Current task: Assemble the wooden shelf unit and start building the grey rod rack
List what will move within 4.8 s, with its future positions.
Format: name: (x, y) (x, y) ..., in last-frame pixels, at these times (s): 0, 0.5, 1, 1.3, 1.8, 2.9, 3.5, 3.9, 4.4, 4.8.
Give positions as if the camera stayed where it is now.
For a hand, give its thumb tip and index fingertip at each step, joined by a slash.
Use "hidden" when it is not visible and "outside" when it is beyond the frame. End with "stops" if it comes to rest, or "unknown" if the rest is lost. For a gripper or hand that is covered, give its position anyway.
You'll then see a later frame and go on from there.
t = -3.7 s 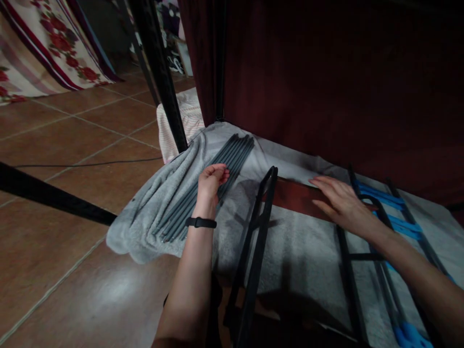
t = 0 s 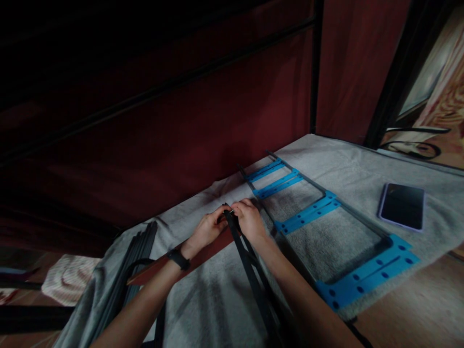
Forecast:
right hand: (236, 210)/(228, 211) (234, 210)/(230, 208) (232, 212)/(227, 211) (231, 213)/(226, 214) (230, 212)/(230, 221) (232, 210)/(230, 218) (230, 212)/(231, 221) (229, 211)/(230, 219) (232, 210)/(230, 217) (230, 213)/(230, 221)

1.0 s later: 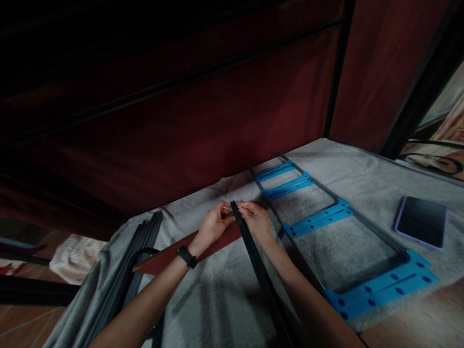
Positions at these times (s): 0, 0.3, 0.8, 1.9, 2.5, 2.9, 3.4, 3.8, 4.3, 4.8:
right hand: (241, 209)/(236, 208) (240, 210)/(235, 210) (239, 209)/(238, 218) (241, 207)/(238, 215) (239, 209)/(239, 218) (239, 208)/(239, 216) (242, 207)/(238, 214) (239, 210)/(239, 218) (240, 208)/(238, 217) (240, 209)/(236, 214)

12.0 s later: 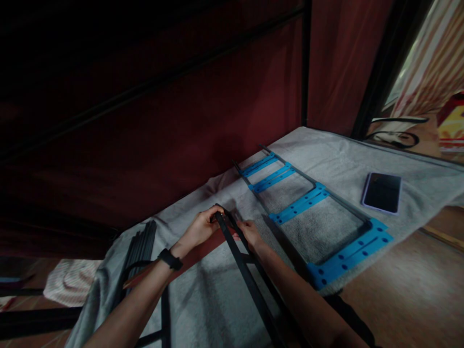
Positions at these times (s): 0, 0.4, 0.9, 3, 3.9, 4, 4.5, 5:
wooden shelf unit with black metal frames: (212, 290) (211, 290) (214, 291) (210, 336) outside outside outside outside
left hand: (224, 223)/(224, 218) (223, 224)/(224, 219) (227, 225)/(227, 220) (114, 282)/(119, 294) unknown

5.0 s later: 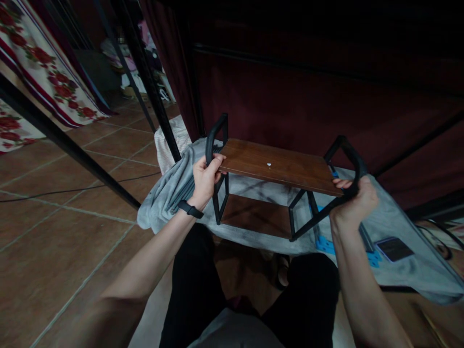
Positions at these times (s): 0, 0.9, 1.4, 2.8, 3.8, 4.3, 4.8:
left hand: (222, 157)/(221, 160) (224, 156)/(224, 155) (227, 156)/(226, 154) (203, 190)/(209, 189) (214, 225)/(214, 221) (215, 221)/(214, 220) (216, 219)/(214, 219)
right hand: (370, 177)/(348, 189) (327, 220)/(320, 213) (295, 235)/(294, 237) (295, 240)/(293, 242) (294, 239)/(292, 240) (293, 238)/(291, 236) (292, 236)/(293, 241)

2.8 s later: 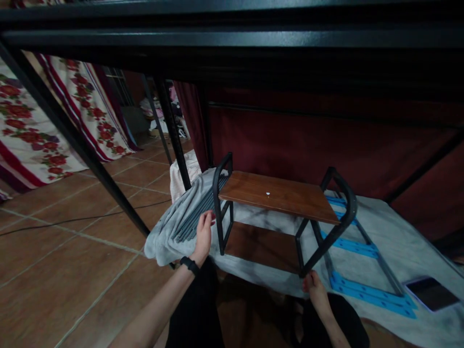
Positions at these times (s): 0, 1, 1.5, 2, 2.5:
left hand: (211, 217)/(216, 216) (219, 254)/(220, 250) (221, 250)/(219, 249) (222, 248)/(220, 248) (225, 245)/(219, 249)

